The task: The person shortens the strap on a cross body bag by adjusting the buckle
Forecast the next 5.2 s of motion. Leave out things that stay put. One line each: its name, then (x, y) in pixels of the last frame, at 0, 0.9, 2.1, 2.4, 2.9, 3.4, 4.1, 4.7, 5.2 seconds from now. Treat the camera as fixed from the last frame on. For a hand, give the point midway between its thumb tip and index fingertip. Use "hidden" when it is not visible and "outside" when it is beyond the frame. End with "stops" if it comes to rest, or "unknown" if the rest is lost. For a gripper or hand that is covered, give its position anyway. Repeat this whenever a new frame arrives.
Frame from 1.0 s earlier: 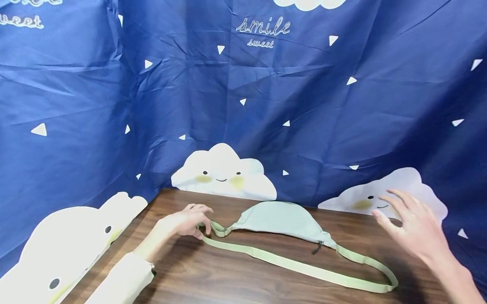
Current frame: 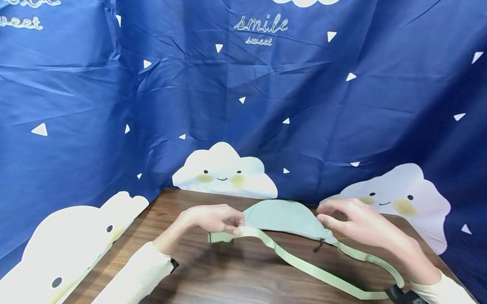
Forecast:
light green cross body bag: (282, 219) (279, 222) (277, 220) (276, 221) (275, 221) (272, 223) (272, 224) (272, 225) (274, 227)
left hand: (243, 233) (270, 220) (266, 196) (270, 197) (272, 200) (273, 201) stops
right hand: (322, 217) (293, 221) (280, 202) (279, 202) (278, 202) (274, 203) (275, 206) stops

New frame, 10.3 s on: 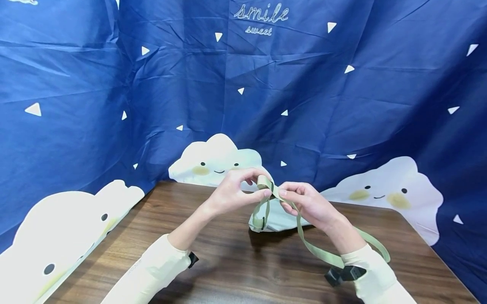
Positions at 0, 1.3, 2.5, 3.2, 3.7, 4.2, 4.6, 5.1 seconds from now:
light green cross body bag: (280, 218) (285, 215) (288, 207) (282, 217) stops
left hand: (274, 188) (277, 205) (263, 199) (281, 196) (280, 198) (278, 199) (278, 200) (275, 196)
right hand: (284, 197) (301, 184) (312, 181) (289, 201) (286, 202) (287, 205) (287, 205) (286, 201)

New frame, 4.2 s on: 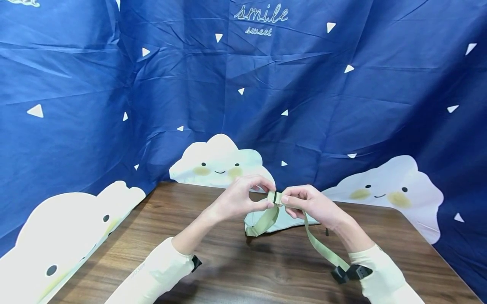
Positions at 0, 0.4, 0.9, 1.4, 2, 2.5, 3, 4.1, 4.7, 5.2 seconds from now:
right hand: (288, 204) (288, 205) (288, 200) (284, 201) (286, 201) (285, 201) (285, 203) (301, 184) (292, 199) (291, 203)

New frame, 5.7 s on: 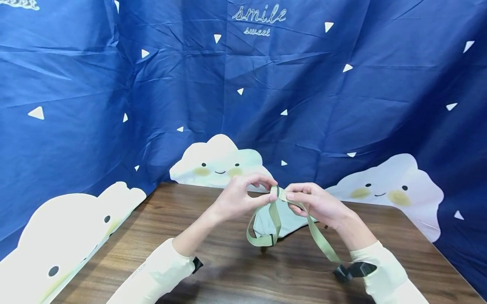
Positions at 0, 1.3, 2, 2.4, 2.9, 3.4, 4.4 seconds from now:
light green cross body bag: (285, 220) (285, 221) (284, 219) (286, 221) (287, 222) (293, 215) (296, 212)
left hand: (282, 193) (281, 194) (278, 190) (281, 200) (280, 206) (284, 209) (265, 218)
right hand: (292, 200) (290, 202) (294, 202) (288, 203) (292, 198) (312, 183) (347, 172)

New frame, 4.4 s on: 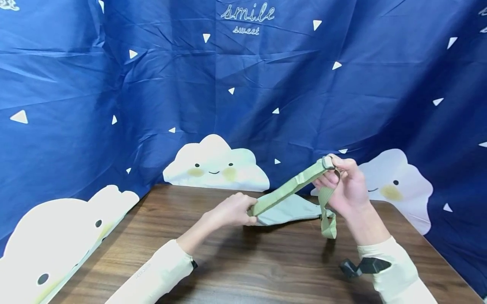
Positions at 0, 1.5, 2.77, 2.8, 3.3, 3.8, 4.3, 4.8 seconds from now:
light green cross body bag: (288, 210) (274, 214) stops
left hand: (258, 216) (274, 197) (269, 194) (269, 193) (272, 198) (270, 193) (273, 199) (269, 195)
right hand: (336, 168) (285, 201) (282, 196) (283, 196) (280, 199) (287, 199) (279, 201) (284, 202)

